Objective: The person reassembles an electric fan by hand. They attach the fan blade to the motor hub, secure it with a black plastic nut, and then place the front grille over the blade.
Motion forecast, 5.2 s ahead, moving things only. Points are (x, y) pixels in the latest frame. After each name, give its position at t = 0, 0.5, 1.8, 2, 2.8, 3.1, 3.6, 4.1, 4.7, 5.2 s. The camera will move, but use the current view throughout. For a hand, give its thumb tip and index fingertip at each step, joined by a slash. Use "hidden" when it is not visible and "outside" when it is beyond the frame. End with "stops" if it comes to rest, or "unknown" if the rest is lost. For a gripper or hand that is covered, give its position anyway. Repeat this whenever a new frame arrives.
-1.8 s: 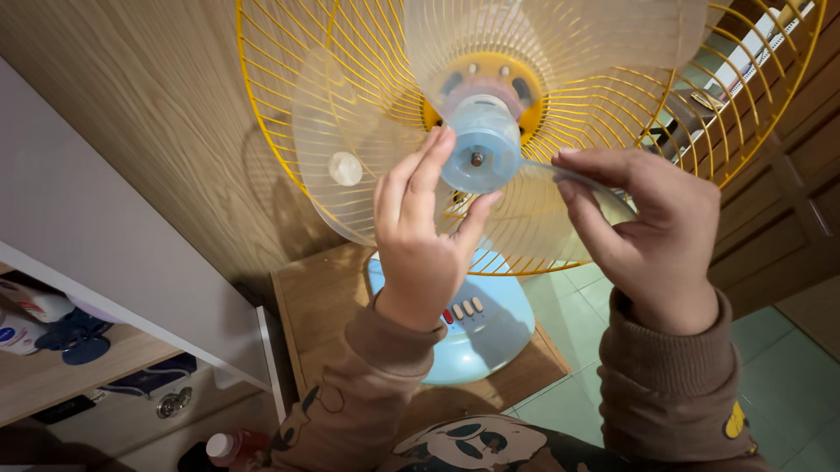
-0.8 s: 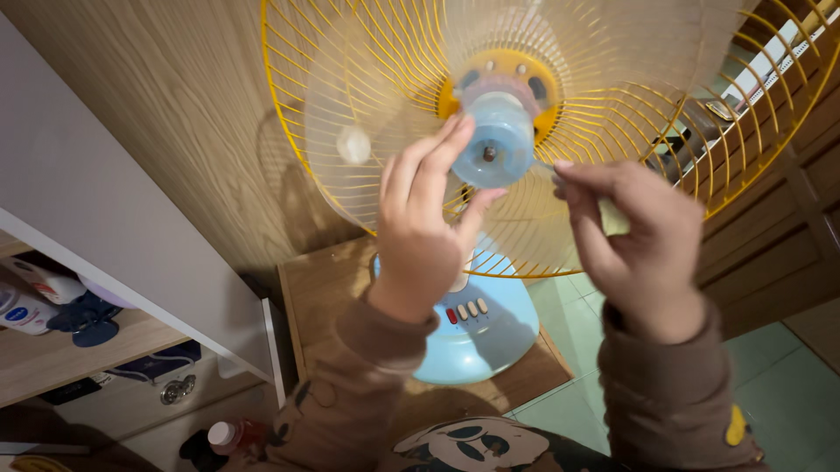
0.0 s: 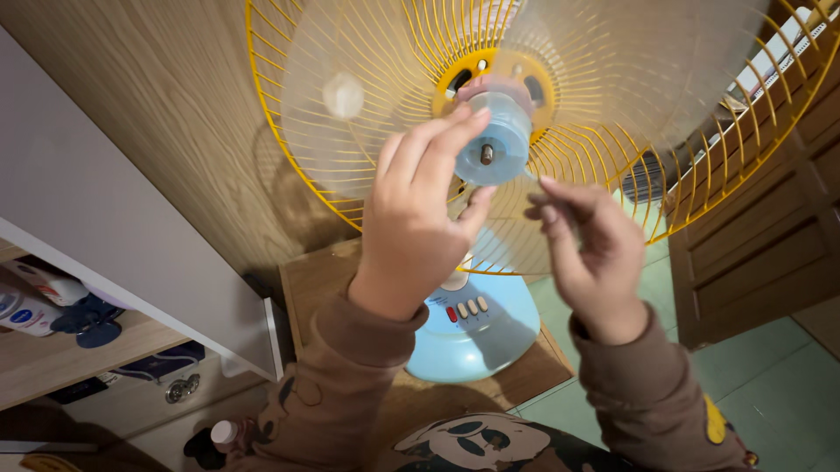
translucent fan blade with blue hub: (491, 143) (486, 143) (568, 106) (569, 109) (569, 124) (508, 125) (512, 134) (494, 139) (496, 141) (498, 133)
left hand: (486, 190)/(477, 120) (494, 180)/(462, 119) (529, 162)/(514, 87) (524, 163)/(496, 92) (525, 169)/(512, 105) (513, 162)/(492, 100) (505, 182)/(485, 118) (487, 233)/(460, 148) (465, 203)/(458, 124) (507, 259)/(506, 199)
right hand: (547, 208)/(543, 180) (570, 186)/(559, 163) (626, 272)/(657, 172) (637, 267)/(680, 163) (628, 285)/(677, 185) (616, 280)/(661, 212) (504, 245)/(532, 180) (500, 205)/(524, 131) (503, 185)/(516, 123) (482, 201)/(438, 143)

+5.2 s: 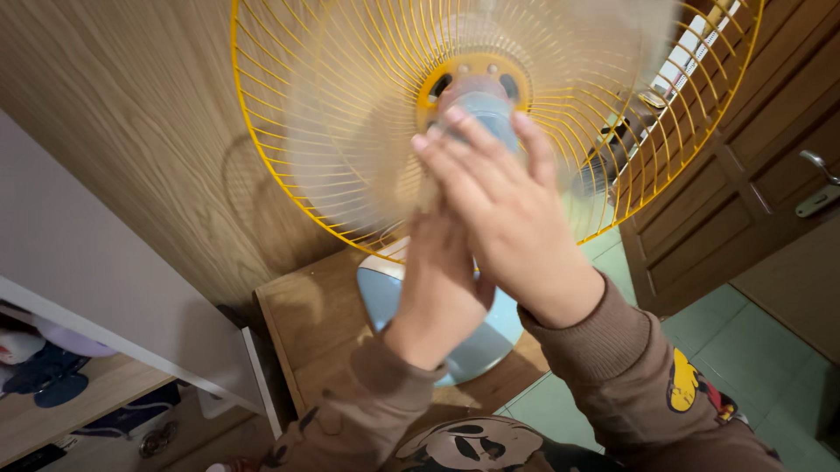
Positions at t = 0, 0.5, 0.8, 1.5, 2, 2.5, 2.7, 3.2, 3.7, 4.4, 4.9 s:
left hand: (493, 246)/(489, 189) (460, 219)/(467, 173) (449, 199)/(435, 116) (493, 294)/(489, 282) (434, 197)/(437, 130) (480, 188)/(457, 121) (489, 217)/(450, 150) (443, 217)/(466, 168) (454, 220)/(445, 147) (465, 236)/(436, 158) (449, 230)/(452, 165)
right hand: (468, 192)/(425, 139) (531, 213)/(548, 161) (495, 229)/(519, 164) (447, 212)/(414, 163) (502, 225)/(477, 201) (476, 178)/(477, 145) (467, 167)/(470, 147) (490, 158)/(476, 148) (485, 159)/(478, 149) (498, 222)/(518, 158) (512, 205)/(532, 143)

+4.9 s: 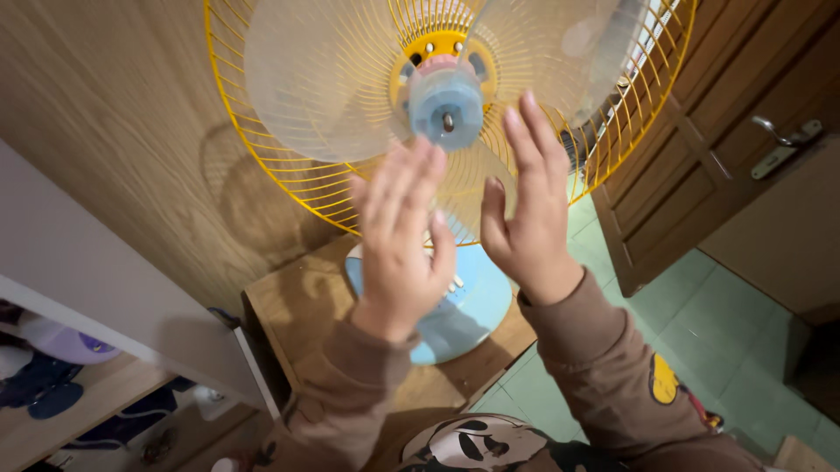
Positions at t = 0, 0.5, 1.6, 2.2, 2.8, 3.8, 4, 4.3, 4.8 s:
left hand: (437, 212)/(435, 145) (434, 200)/(422, 119) (429, 204)/(418, 128) (485, 259)/(488, 214) (803, 383)/(838, 364) outside outside outside outside
right hand: (498, 183)/(514, 118) (491, 196)/(496, 122) (478, 204)/(484, 136) (540, 229)/(579, 169) (799, 364)/outside outside outside outside outside

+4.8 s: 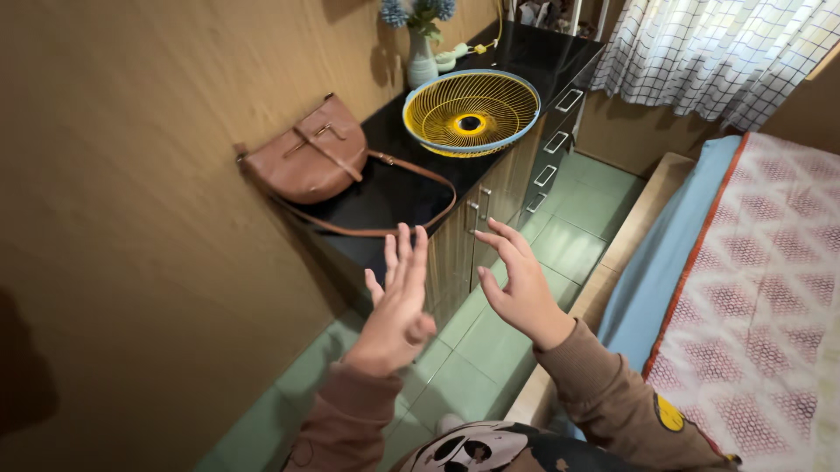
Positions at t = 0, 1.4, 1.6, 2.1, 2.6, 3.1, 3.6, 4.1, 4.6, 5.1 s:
black plastic nut: (470, 123) (470, 123) (391, 164) (390, 135) (482, 201) outside outside hidden hidden hidden
left hand: (446, 315)/(415, 231) (423, 267)/(414, 242) (426, 262)/(417, 238) (418, 243)/(411, 225) (483, 262)/(498, 245) (707, 448)/(743, 470) outside outside unknown
right hand: (482, 271)/(478, 234) (431, 218)/(426, 189) (422, 220)/(419, 194) (432, 227)/(435, 194) (501, 285)/(520, 231) outside outside outside unknown

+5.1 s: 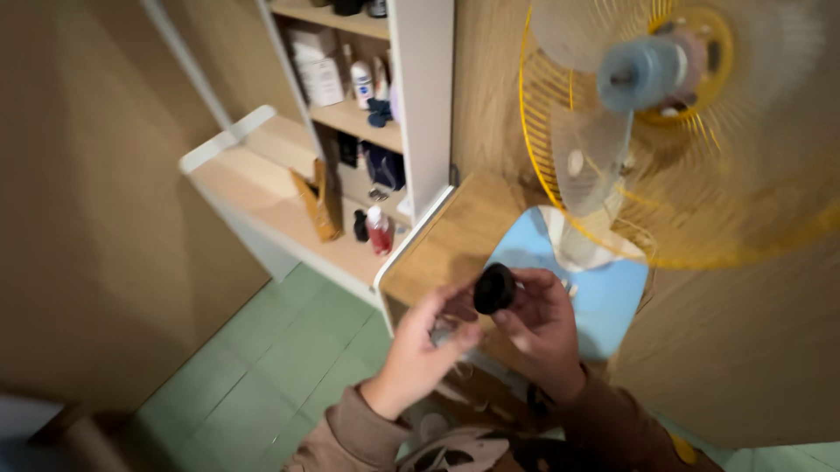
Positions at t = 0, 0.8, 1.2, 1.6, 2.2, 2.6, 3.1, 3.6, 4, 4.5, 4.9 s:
translucent fan blade with blue hub: (640, 73) (640, 73) (640, 73) (640, 73) (640, 73) (640, 73) (662, 49) (670, 49) (674, 59) stops
black plastic nut: (493, 288) (556, 170) (612, 80) (608, 40) (608, 31) (607, 30) (613, 37) (630, 49) (605, 24) (628, 48) (626, 43)
left hand: (477, 331)/(471, 283) (510, 130)/(516, 111) (541, 134)/(557, 116) (538, 134)/(559, 116) (534, 132)/(555, 114) (549, 103)/(548, 42) (607, 76)/(612, 2) (610, 78)/(613, 1) (603, 82)/(616, 1) (605, 83)/(626, 15) (599, 66)/(621, 11)
right hand: (500, 316)/(514, 278) (535, 190)/(564, 166) (591, 110)/(623, 65) (590, 67)/(616, 14) (587, 56)/(613, 12) (579, 54)/(612, 19) (582, 43)/(618, 45) (619, 25)/(631, 83) (583, 51)/(610, 9) (624, 46)/(630, 71) (622, 45)/(643, 39)

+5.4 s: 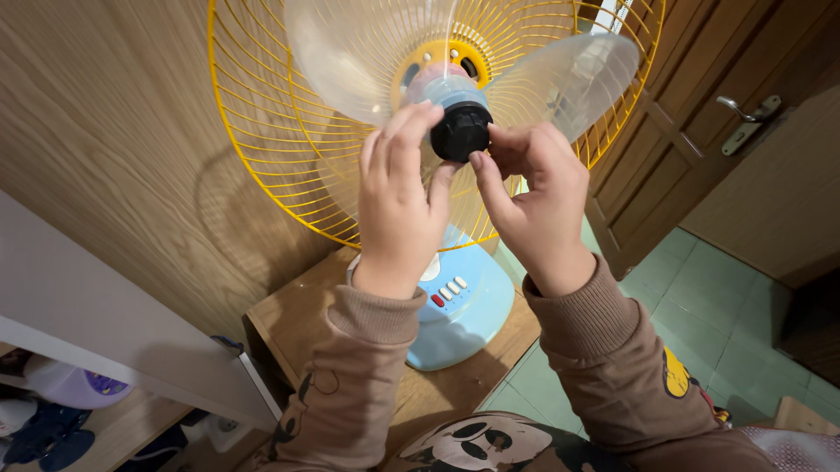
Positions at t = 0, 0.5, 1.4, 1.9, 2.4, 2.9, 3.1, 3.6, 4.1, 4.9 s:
translucent fan blade with blue hub: (451, 108) (452, 111) (469, 99) stops
black plastic nut: (461, 131) (473, 133) outside hidden hidden hidden hidden hidden hidden outside
left hand: (453, 162)/(436, 104) (459, 176)/(432, 108) outside unknown
right hand: (477, 153)/(491, 134) (468, 167)/(506, 120) outside unknown

